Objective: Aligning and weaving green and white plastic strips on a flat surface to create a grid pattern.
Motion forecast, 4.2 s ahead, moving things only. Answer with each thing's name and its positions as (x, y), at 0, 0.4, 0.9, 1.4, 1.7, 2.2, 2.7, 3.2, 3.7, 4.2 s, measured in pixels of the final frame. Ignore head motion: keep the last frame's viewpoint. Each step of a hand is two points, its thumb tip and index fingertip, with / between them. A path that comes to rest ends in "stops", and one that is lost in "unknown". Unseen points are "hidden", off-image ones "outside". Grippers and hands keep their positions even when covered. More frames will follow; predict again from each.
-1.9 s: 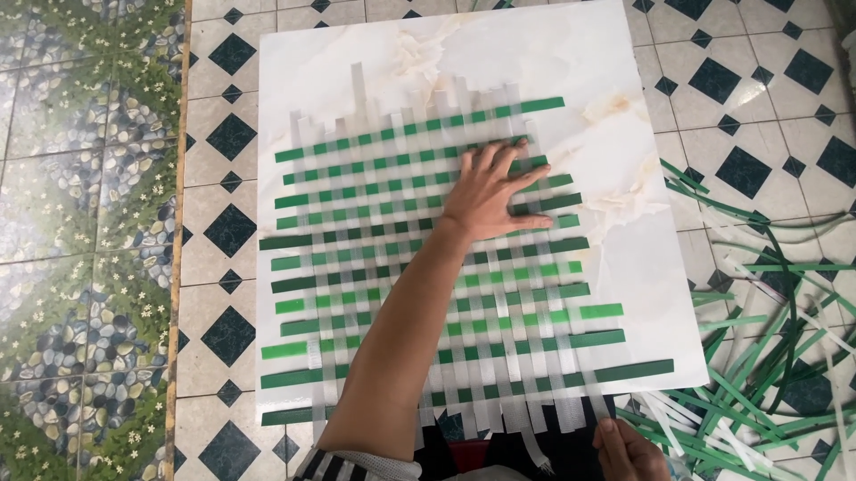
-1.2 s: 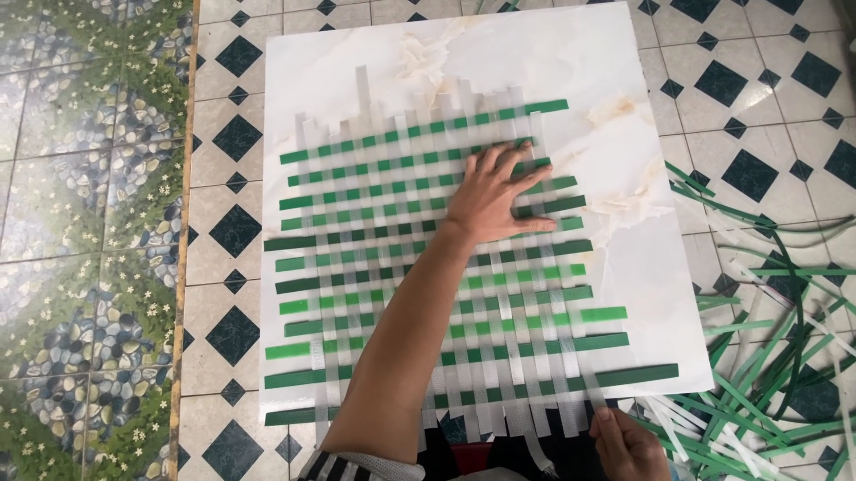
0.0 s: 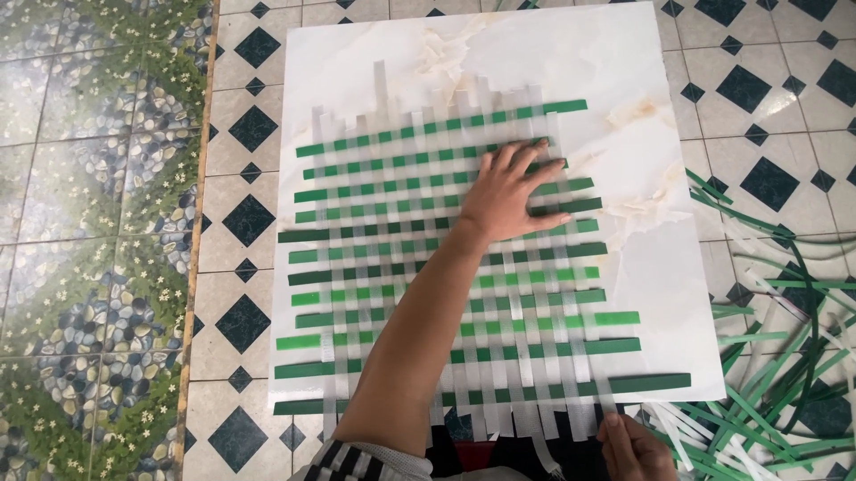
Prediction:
translucent white plastic strip: (575, 270) (573, 246) stops
left hand: (566, 219)/(562, 162) (522, 174)/(508, 112) (411, 171)/(367, 115) (411, 168)/(364, 114) (411, 164)/(365, 113) (418, 155)/(375, 105) (538, 155)/(552, 87) (557, 112)/(565, 79) (558, 110)/(562, 112) (562, 105)/(561, 112)
right hand: (612, 413)/(602, 449) (701, 348)/(701, 345) (449, 167)/(481, 111) (445, 168)/(490, 110) (451, 167)/(492, 111) (585, 108)/(586, 95) (549, 165)/(553, 136) stops

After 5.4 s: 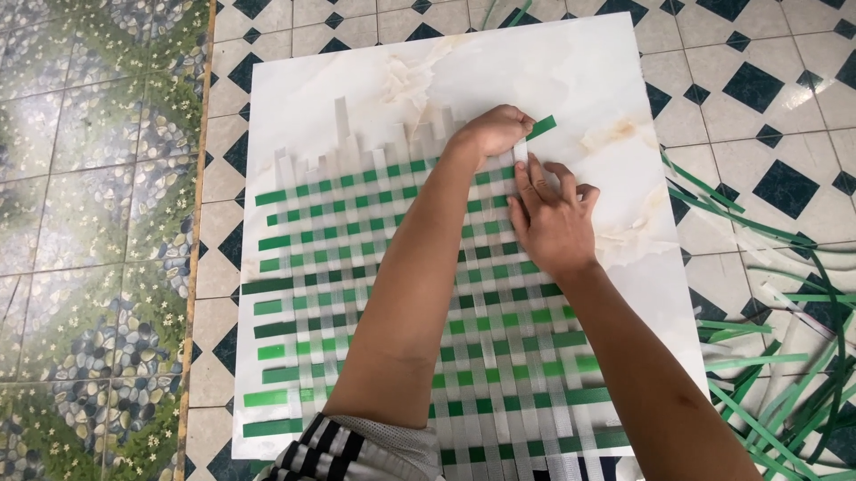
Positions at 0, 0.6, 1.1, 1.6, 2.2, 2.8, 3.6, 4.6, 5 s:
left hand: (531, 121)/(532, 130) (529, 118)/(531, 124) (526, 117)/(530, 122) (526, 116)/(531, 122) (526, 115)/(531, 123) (529, 114)/(531, 125) (528, 116)/(531, 125) (517, 117)/(537, 109) (346, 204)/(331, 167)

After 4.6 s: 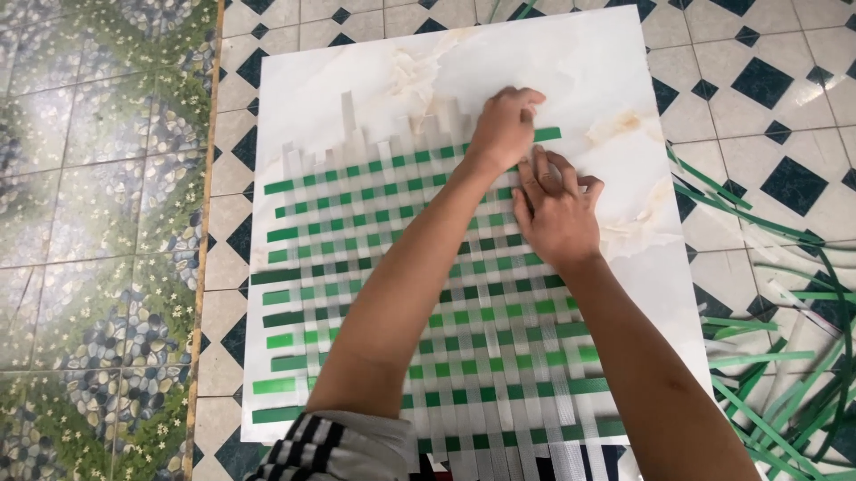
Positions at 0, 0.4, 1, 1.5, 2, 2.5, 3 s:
green plastic strip: (412, 158) (401, 161) (390, 151) (394, 159) (392, 157) (393, 157) (392, 163)
left hand: (520, 111)/(540, 104) (350, 197)/(335, 160) (395, 208)/(351, 156) (387, 203)/(347, 156) (387, 206)/(351, 157) stops
right hand: (516, 191)/(520, 161) (512, 193)/(515, 161) (412, 196)/(442, 136) (414, 198)/(439, 153) (407, 203)/(440, 143) (412, 206)/(437, 152) (413, 207)/(434, 159)

